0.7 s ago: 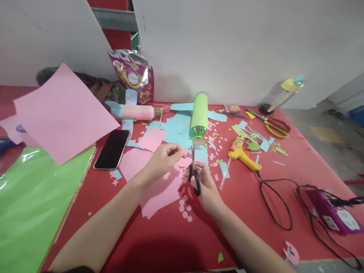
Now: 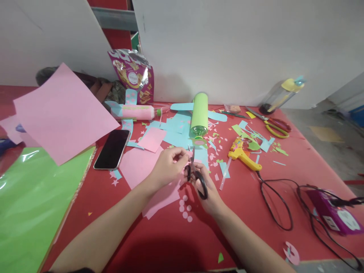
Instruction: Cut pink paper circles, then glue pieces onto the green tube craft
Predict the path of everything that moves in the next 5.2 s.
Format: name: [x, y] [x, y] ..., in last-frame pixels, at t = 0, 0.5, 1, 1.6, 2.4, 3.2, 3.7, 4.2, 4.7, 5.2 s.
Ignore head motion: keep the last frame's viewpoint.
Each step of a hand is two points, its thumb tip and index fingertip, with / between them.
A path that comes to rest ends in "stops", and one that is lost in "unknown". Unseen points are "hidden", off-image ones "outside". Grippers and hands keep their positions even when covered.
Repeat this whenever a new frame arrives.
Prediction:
black-handled scissors: [193, 171] [194, 170] [195, 170] [194, 170] [193, 170] [190, 171] [188, 173] [185, 175] [197, 169] [193, 173]
small pink paper circle: [189, 155] [191, 155] [191, 155] [190, 155] [190, 155] [187, 155] [182, 157] [177, 158] [185, 175] [184, 184]
left hand: [188, 155]/[187, 163] [190, 155]/[188, 164] [189, 156]/[189, 164] [191, 154]/[188, 165] [189, 155]/[187, 165] [185, 154]/[180, 164] [182, 155]/[176, 165] [175, 159]/[169, 166] [179, 176]/[171, 179] [178, 186]/[171, 187]
right hand: [196, 178]/[190, 167] [197, 178]/[191, 167] [198, 177]/[191, 170] [197, 178]/[191, 171] [196, 177]/[190, 173] [189, 179]/[190, 173] [185, 182]/[188, 175] [181, 186]/[185, 177] [186, 180]/[196, 166] [181, 190]/[192, 170]

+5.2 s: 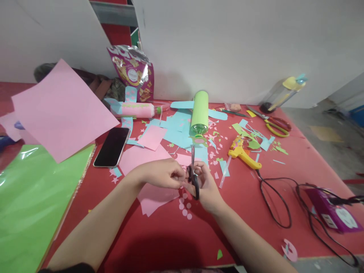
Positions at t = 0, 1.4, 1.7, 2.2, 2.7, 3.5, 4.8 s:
black-handled scissors: [193, 171] [202, 164] [193, 169] stops
small pink paper circle: [184, 182] [190, 163] [188, 152] [190, 154] stops
left hand: [178, 184]/[171, 184] [189, 164]/[179, 171] [189, 152]/[182, 163] [190, 152]/[185, 165] [190, 154]/[186, 165] stops
right hand: [181, 187]/[192, 168] [191, 173]/[200, 162] [194, 177]/[192, 166] [196, 179]/[190, 167] [198, 177]/[190, 167] [197, 175]/[192, 168] [194, 175]/[193, 169]

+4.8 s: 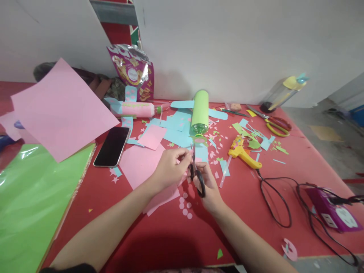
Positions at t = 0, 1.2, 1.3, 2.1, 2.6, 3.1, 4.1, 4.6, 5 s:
black-handled scissors: [195, 168] [189, 172] [188, 172] [191, 171] [198, 168] [200, 167] [205, 163] [192, 170] [193, 169]
small pink paper circle: [192, 153] [184, 156] [182, 156] [178, 161] [187, 180] [187, 178] [192, 164] [187, 153] [190, 154]
left hand: [192, 153]/[188, 165] [182, 157]/[172, 164] [180, 158]/[169, 164] [176, 164]/[167, 169] [182, 182]/[173, 183] [182, 179]/[175, 185] [189, 166]/[182, 173] [185, 152]/[183, 162] [189, 153]/[186, 164]
right hand: [195, 175]/[193, 168] [189, 181]/[190, 173] [187, 182]/[189, 174] [184, 181]/[190, 169] [185, 181]/[196, 167] [187, 180]/[198, 166] [195, 170]/[203, 162] [192, 179]/[192, 169] [192, 176]/[192, 168]

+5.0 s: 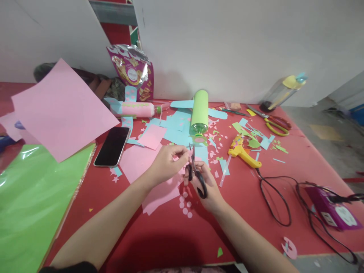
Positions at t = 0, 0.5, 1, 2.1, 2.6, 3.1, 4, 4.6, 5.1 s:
black-handled scissors: [193, 168] [193, 168] [193, 169] [193, 168] [192, 169] [189, 171] [187, 173] [197, 166] [197, 167]
small pink paper circle: [190, 153] [190, 153] [190, 153] [190, 154] [187, 155] [182, 156] [177, 157] [181, 167] [187, 177]
left hand: [189, 153]/[187, 163] [189, 152]/[186, 163] [188, 152]/[184, 163] [186, 153]/[182, 164] [184, 154]/[182, 164] [181, 156]/[176, 164] [175, 158]/[168, 165] [177, 170]/[172, 178] [185, 179]/[175, 185]
right hand: [192, 175]/[192, 167] [192, 175]/[192, 168] [192, 175]/[192, 169] [191, 175]/[193, 169] [188, 177]/[191, 169] [188, 179]/[190, 170] [184, 181]/[187, 172] [186, 176]/[197, 162] [185, 178]/[197, 164]

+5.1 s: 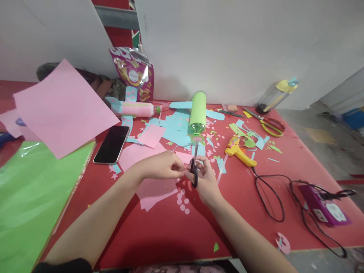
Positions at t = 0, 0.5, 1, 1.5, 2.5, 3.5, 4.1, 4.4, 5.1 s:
small pink paper circle: [185, 172] [185, 170] [185, 172] [185, 175] [184, 176] [184, 174] [179, 187] stops
left hand: [182, 174]/[173, 180] [183, 169]/[180, 174] [183, 169]/[183, 175] [184, 169]/[183, 177] [184, 172]/[185, 179] [179, 172]/[177, 179] [160, 158]/[162, 161] [155, 158]/[158, 161] [177, 154]/[181, 155]

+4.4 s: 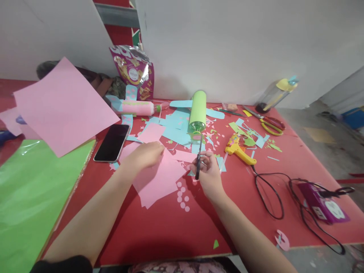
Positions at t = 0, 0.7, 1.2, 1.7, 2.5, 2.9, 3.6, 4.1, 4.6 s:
pink paper strip: [185, 156] [185, 156] [186, 157] [188, 140] [193, 148] [192, 148] [195, 149] [188, 150] [186, 153]
left hand: [155, 156]/[159, 159] [177, 152]/[181, 153] [176, 152]/[179, 155] [181, 149]/[180, 149] [192, 164]/[189, 161] [192, 164]/[189, 160] [190, 165]/[186, 161] [188, 167]/[192, 165] [188, 169]/[188, 173]
right hand: [189, 167]/[200, 155] [187, 168]/[198, 156] [187, 169]/[198, 157] [191, 166]/[202, 155] [197, 162]/[206, 153] [198, 162]/[205, 153] [197, 161]/[206, 152] [192, 165]/[203, 154] [190, 167]/[200, 155]

